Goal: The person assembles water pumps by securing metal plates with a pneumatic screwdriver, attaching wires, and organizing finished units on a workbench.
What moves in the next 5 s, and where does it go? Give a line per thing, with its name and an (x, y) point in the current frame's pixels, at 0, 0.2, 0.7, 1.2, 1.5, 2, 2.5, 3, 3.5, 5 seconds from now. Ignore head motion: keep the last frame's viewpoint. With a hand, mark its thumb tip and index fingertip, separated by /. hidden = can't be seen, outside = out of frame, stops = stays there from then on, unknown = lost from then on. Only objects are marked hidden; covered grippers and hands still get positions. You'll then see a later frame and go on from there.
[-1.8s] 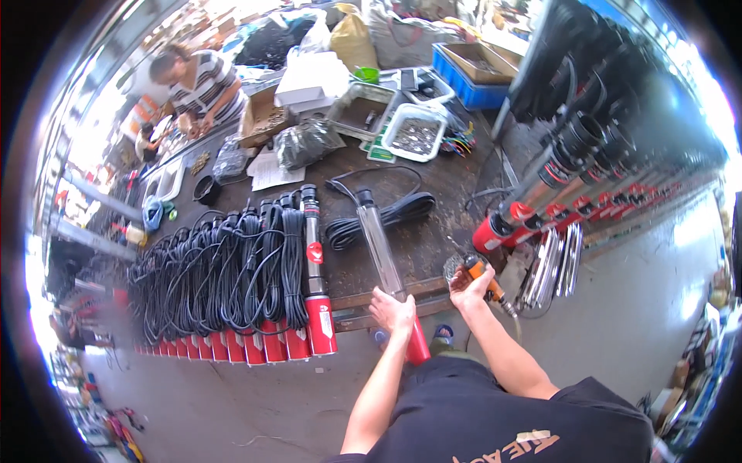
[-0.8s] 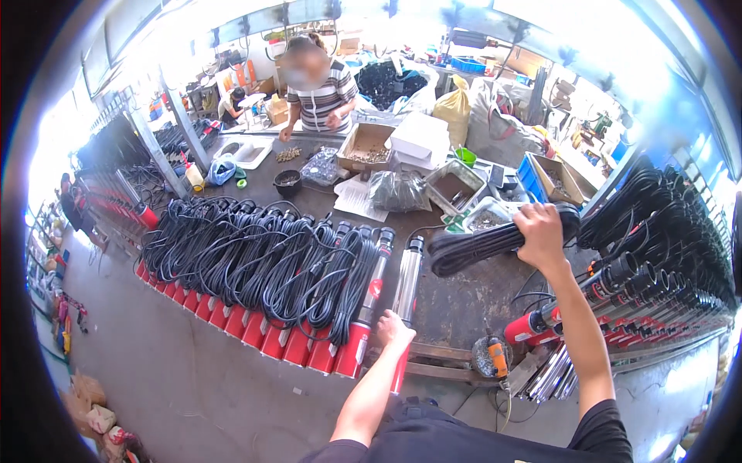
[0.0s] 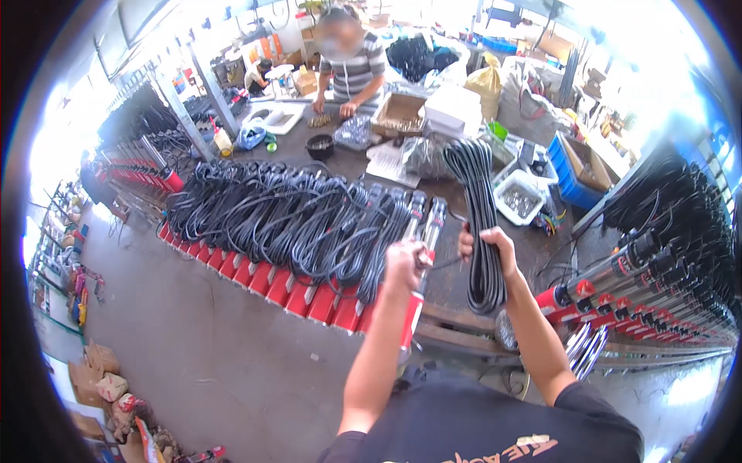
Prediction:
coiled black power cable: (479, 223) (442, 241) (420, 258) (420, 258) (420, 258) (420, 258) (420, 258) (420, 258) (420, 258) hidden
bundle of shiny metal strips: (584, 350) (584, 350) (584, 350) (584, 350) (579, 349) (573, 349) (575, 351) (573, 352) (567, 362) (600, 382)
left hand: (421, 242)/(423, 239) (383, 255)/(384, 247) (369, 263)/(373, 260) (548, 356)/(547, 350) (554, 376)/(556, 356) (551, 370)/(549, 355) (560, 374)/(554, 353) (557, 387)/(555, 366) (566, 371)/(547, 354) (581, 401)/(579, 401)
right hand: (485, 234)/(464, 227) (439, 241)/(426, 245) (441, 289)/(463, 274) (580, 367)/(596, 381) (558, 360)/(585, 367) (558, 363)/(553, 361) (562, 367)/(553, 367) (562, 366)/(555, 368) (560, 376)/(548, 379) (620, 369)/(616, 364)

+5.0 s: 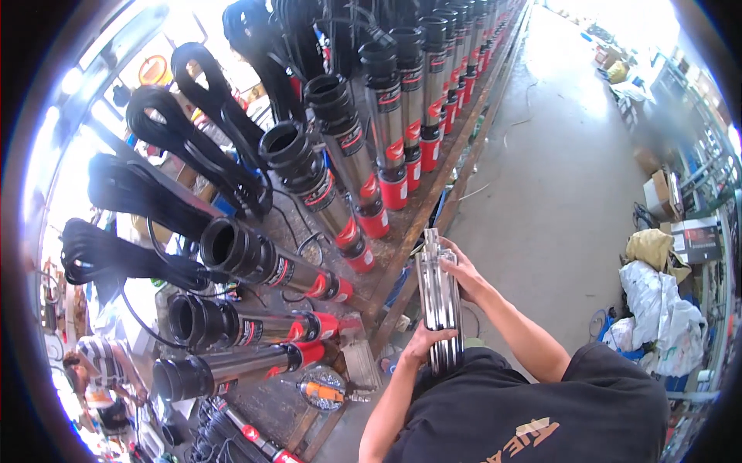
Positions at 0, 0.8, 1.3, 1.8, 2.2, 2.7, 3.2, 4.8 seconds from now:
bundle of shiny metal strips: (439, 301) (446, 308) (445, 305) (465, 258) (480, 197) (468, 151) (467, 152) (474, 140)
stack of flat metal mesh plates: (359, 359) (359, 359) (359, 359) (359, 359) (359, 359) (359, 359) (354, 356) (371, 343)
left hand: (453, 334)/(455, 322) (442, 326)/(458, 315) (448, 319)/(454, 308) (492, 283)/(447, 256) (472, 250)/(442, 232) (386, 345)/(375, 350) (366, 367)/(351, 366) (368, 335)/(362, 336)
right hand: (440, 260)/(434, 248) (451, 249)/(437, 246) (467, 255)/(446, 256) (470, 255)/(453, 262) (492, 180)/(468, 184) (454, 152)/(479, 134) (461, 137)/(482, 138) (382, 365)/(389, 374)

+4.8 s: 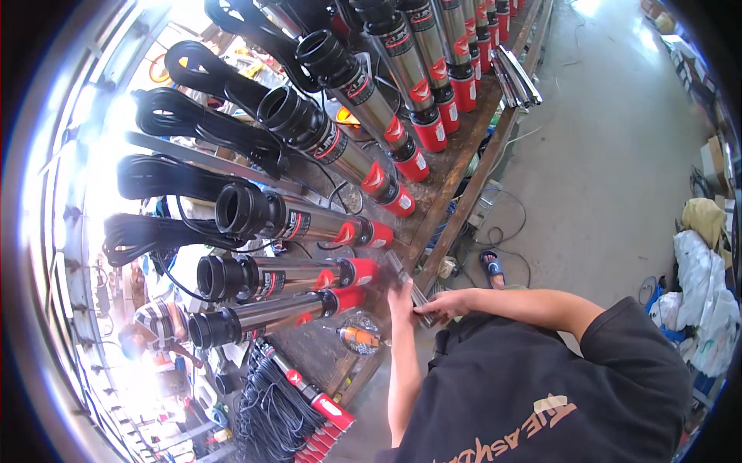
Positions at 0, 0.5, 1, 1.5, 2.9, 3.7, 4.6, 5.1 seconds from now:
orange pneumatic screwdriver: (361, 337) (361, 337) (361, 337) (361, 337) (474, 197) (475, 148) stops
round dish of screws: (361, 333) (361, 333) (361, 333) (361, 333) (473, 202) (472, 154) stops
stack of flat metal mesh plates: (410, 289) (469, 262) (477, 242) (502, 126) (502, 114) stops
steel water pump with red base: (278, 315) (278, 315) (278, 315) (278, 315) (278, 315) (278, 315) (278, 353) (284, 372)
coiled black power cable: (162, 235) (162, 235) (162, 235) (162, 235) (162, 235) (162, 235) (178, 197) (150, 236)
left hand: (409, 282)/(403, 282) (455, 224)/(430, 208) (442, 205)/(440, 199) (377, 300)/(371, 303) (459, 198)/(447, 214) (212, 352)/(202, 349) (206, 359)/(204, 353) (219, 386)/(214, 384)
right hand: (418, 312)/(426, 322) (476, 307)/(484, 300) (491, 277)/(490, 271) (508, 160)/(517, 155) (492, 221)/(482, 176) (452, 220)/(446, 188) (189, 213)/(197, 195) (146, 270)/(136, 250)

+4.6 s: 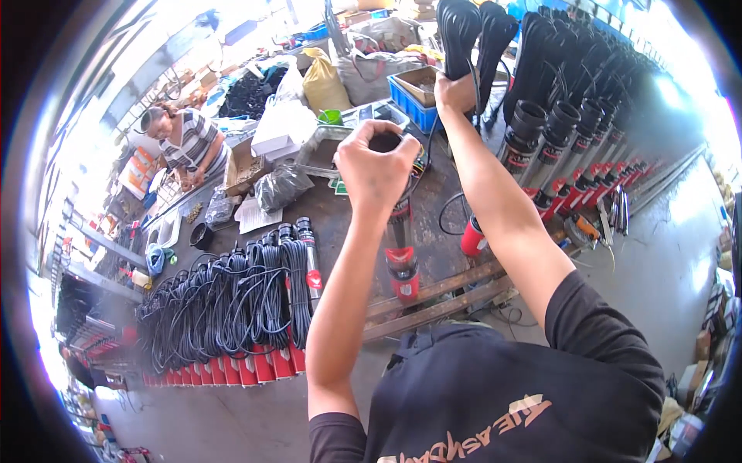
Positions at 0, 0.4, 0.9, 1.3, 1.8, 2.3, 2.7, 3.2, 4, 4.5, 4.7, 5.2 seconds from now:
steel water pump with red base: (399, 226) (407, 241) (406, 317) (411, 329) (396, 314) (391, 304) (351, 338) (332, 334) (512, 279) (505, 278) (507, 280) (492, 329)
coiled black power cable: (457, 58) (463, 45) (396, 234) (396, 234) (397, 227) (416, 241) (419, 237) (419, 237) (419, 237) (419, 237) (419, 237) (425, 231)
single flat metal mesh plate: hidden hidden hidden hidden hidden hidden hidden hidden hidden hidden (604, 229) (588, 277)
left hand: (406, 140)/(398, 137) (422, 165)/(405, 160) (435, 372)/(420, 351) (450, 396)/(447, 377) (409, 370)/(395, 345) (401, 350)/(378, 320) (292, 389)/(276, 364) (245, 370)/(235, 352) (585, 325)/(586, 309) (583, 329)/(584, 314) (588, 321)/(583, 319) (382, 263)/(383, 241)
right hand: (441, 73)/(462, 73) (434, 47)/(435, 32) (389, 250)/(397, 276) (367, 293)/(377, 276) (322, 183)/(317, 176) (423, 251)/(422, 234) (390, 290)/(380, 294) (399, 280)/(384, 291) (471, 280)/(466, 307) (599, 242)/(609, 246) (601, 242)/(610, 244) (564, 262)/(572, 253)

